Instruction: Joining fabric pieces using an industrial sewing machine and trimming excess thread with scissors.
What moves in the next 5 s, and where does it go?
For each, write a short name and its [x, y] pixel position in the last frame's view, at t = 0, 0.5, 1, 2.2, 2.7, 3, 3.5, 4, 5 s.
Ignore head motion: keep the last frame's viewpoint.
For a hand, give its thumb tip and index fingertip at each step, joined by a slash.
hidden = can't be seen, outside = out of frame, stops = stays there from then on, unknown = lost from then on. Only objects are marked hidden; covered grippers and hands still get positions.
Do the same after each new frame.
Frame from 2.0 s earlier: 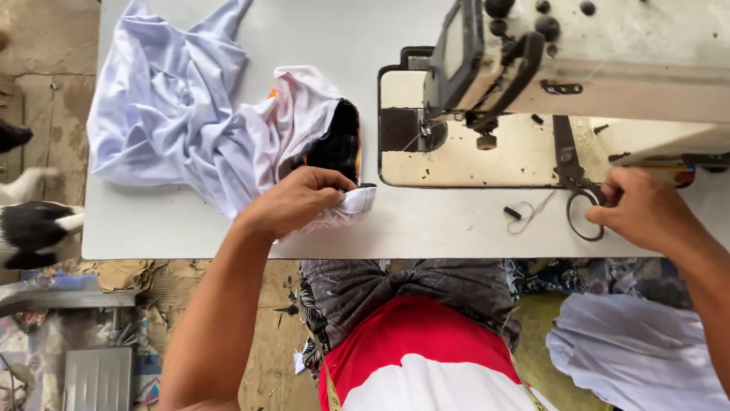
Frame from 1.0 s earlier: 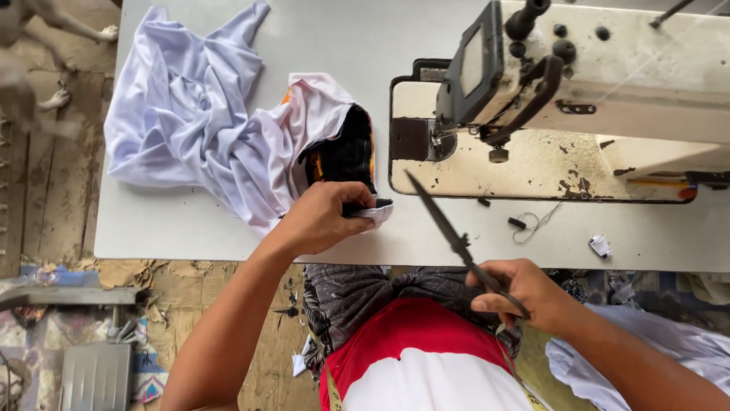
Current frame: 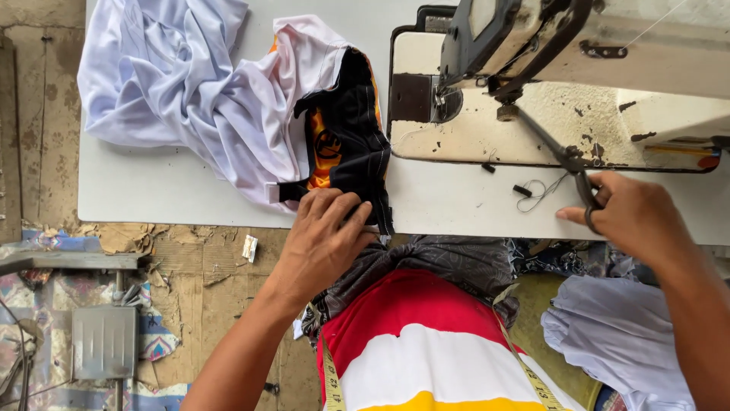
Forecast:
large black tailor scissors: [574, 164] [571, 159] [571, 159] [571, 159] [571, 159] [571, 159] [571, 159] [578, 157] [497, 228]
white jersey with black and orange collar: [235, 107] [241, 116] [218, 120] [220, 114] [214, 118] [217, 112] [218, 110] [242, 103] [229, 107]
left hand: [376, 231]/[368, 205] [343, 236]/[352, 243] [319, 225]/[318, 236] [326, 186]/[327, 177] [299, 170]/[305, 164] [315, 177]/[321, 175] [359, 171]/[357, 151] [416, 184]/[417, 164] [399, 202]/[393, 121]
right hand: [559, 215]/[587, 184] [442, 233]/[426, 222] [353, 231]/[346, 219] [339, 205]/[334, 191] [333, 164]/[317, 152] [345, 191]/[334, 186] [357, 166]/[345, 125] [596, 203]/[591, 168] [519, 280]/[511, 247]

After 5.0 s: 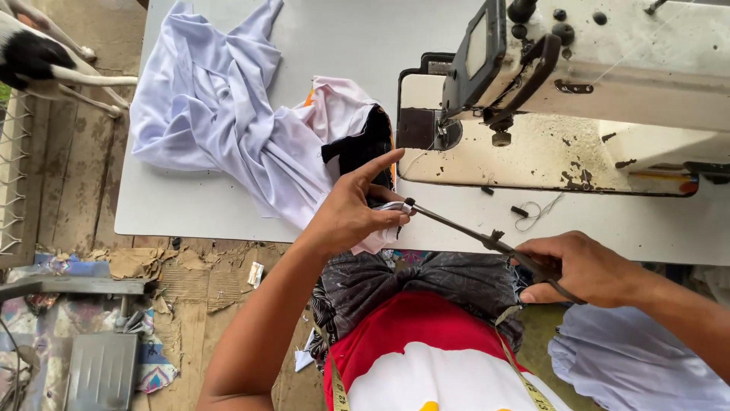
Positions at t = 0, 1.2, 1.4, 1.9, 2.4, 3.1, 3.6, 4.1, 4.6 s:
large black tailor scissors: [497, 245] [492, 248] [493, 250] [568, 212] [605, 184] stops
white jersey with black and orange collar: [265, 137] [266, 144] [267, 143] [263, 142] [259, 148] [255, 146] [266, 144] [257, 151] [257, 142]
left hand: [409, 220]/[403, 151] [408, 217]/[403, 146] [406, 217]/[405, 147] [381, 218]/[382, 171] [367, 243]/[378, 228] [343, 248]/[351, 233] [349, 238]/[351, 224] [349, 231]/[358, 228] [339, 207]/[339, 200]
right hand: [521, 298]/[512, 267] [513, 302]/[513, 280] [511, 301]/[517, 285] [567, 262]/[579, 242] [625, 234]/[626, 189] [364, 226]/[352, 220] [357, 242]/[352, 224] [358, 241]/[354, 232] [360, 195]/[353, 188]

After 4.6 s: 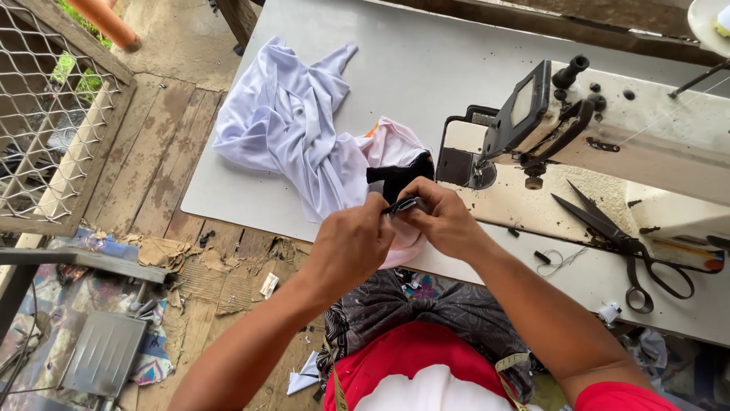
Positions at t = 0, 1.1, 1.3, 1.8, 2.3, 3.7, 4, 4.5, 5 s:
white jersey with black and orange collar: [324, 153] [316, 152] [319, 154] [333, 148] [330, 151] [351, 142] [356, 147] [358, 147] [351, 147]
left hand: [383, 218]/[383, 213] [378, 200]/[375, 193] [397, 206]/[394, 201] [391, 210]/[392, 173] [386, 216]/[398, 221] [404, 233]/[401, 224] [382, 241]/[375, 236] [406, 228]/[399, 228] [401, 217]/[397, 233]
right hand: [399, 214]/[395, 207] [399, 194]/[399, 184] [409, 182]/[414, 170] [407, 230]/[414, 194] [426, 228]/[420, 228] [422, 223]/[414, 222] [423, 232]/[408, 230] [430, 240]/[430, 228] [435, 218]/[430, 228]

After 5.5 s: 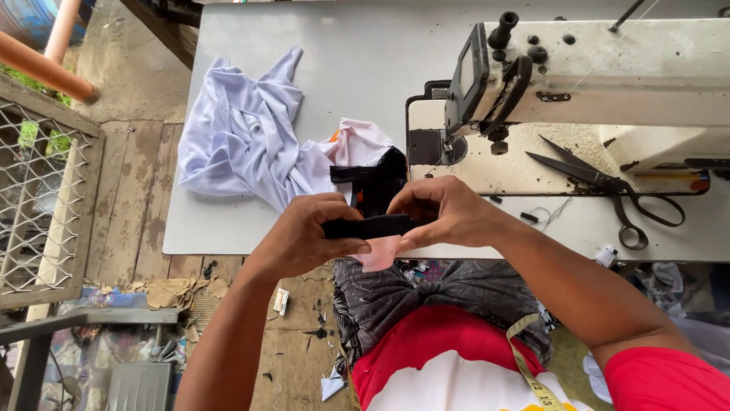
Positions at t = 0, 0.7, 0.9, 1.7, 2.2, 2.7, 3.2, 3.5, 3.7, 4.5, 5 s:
large black tailor scissors: [610, 185] [610, 185] [610, 185] [610, 185] [610, 185] [610, 185] [610, 185] [609, 186] [605, 188] [509, 298] [465, 315]
white jersey with black and orange collar: [291, 163] [296, 174] [294, 174] [294, 174] [290, 168] [295, 165] [301, 168] [299, 168] [296, 173] [299, 193] [301, 200]
left hand: [367, 247]/[364, 234] [352, 256]/[352, 261] [347, 255]/[346, 264] [349, 271]/[328, 270] [353, 208]/[330, 180] [355, 211]/[354, 202] [365, 245]/[391, 220] [366, 242]/[374, 232] [344, 238]/[360, 232] [365, 262]/[364, 259] [371, 281]/[363, 272]
right hand: [400, 249]/[393, 223] [404, 265]/[401, 280] [406, 277]/[399, 288] [399, 275]/[403, 284] [369, 198]/[361, 170] [400, 196]/[407, 197] [530, 209]/[537, 197] [625, 226]/[623, 211] [629, 238]/[623, 212] [538, 339]/[523, 319] [493, 357]/[485, 338]

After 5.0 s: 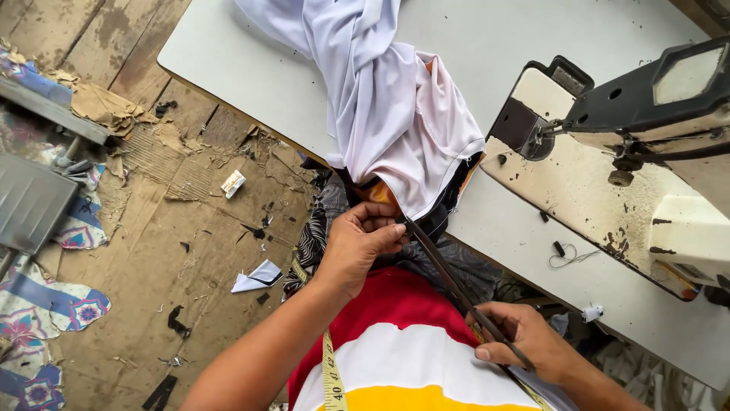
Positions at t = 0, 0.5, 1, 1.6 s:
large black tailor scissors: [465, 301] [465, 298] [477, 319] [624, 267]
white jersey with black and orange collar: [374, 97] [375, 97] [375, 99] [381, 67]
left hand: [404, 228]/[394, 213] [402, 227]/[394, 212] [385, 268]/[387, 255] [419, 201]/[433, 203]
right hand: [474, 351]/[467, 328] [467, 345]/[467, 328] [493, 374]/[479, 340] [601, 313]/[617, 303]

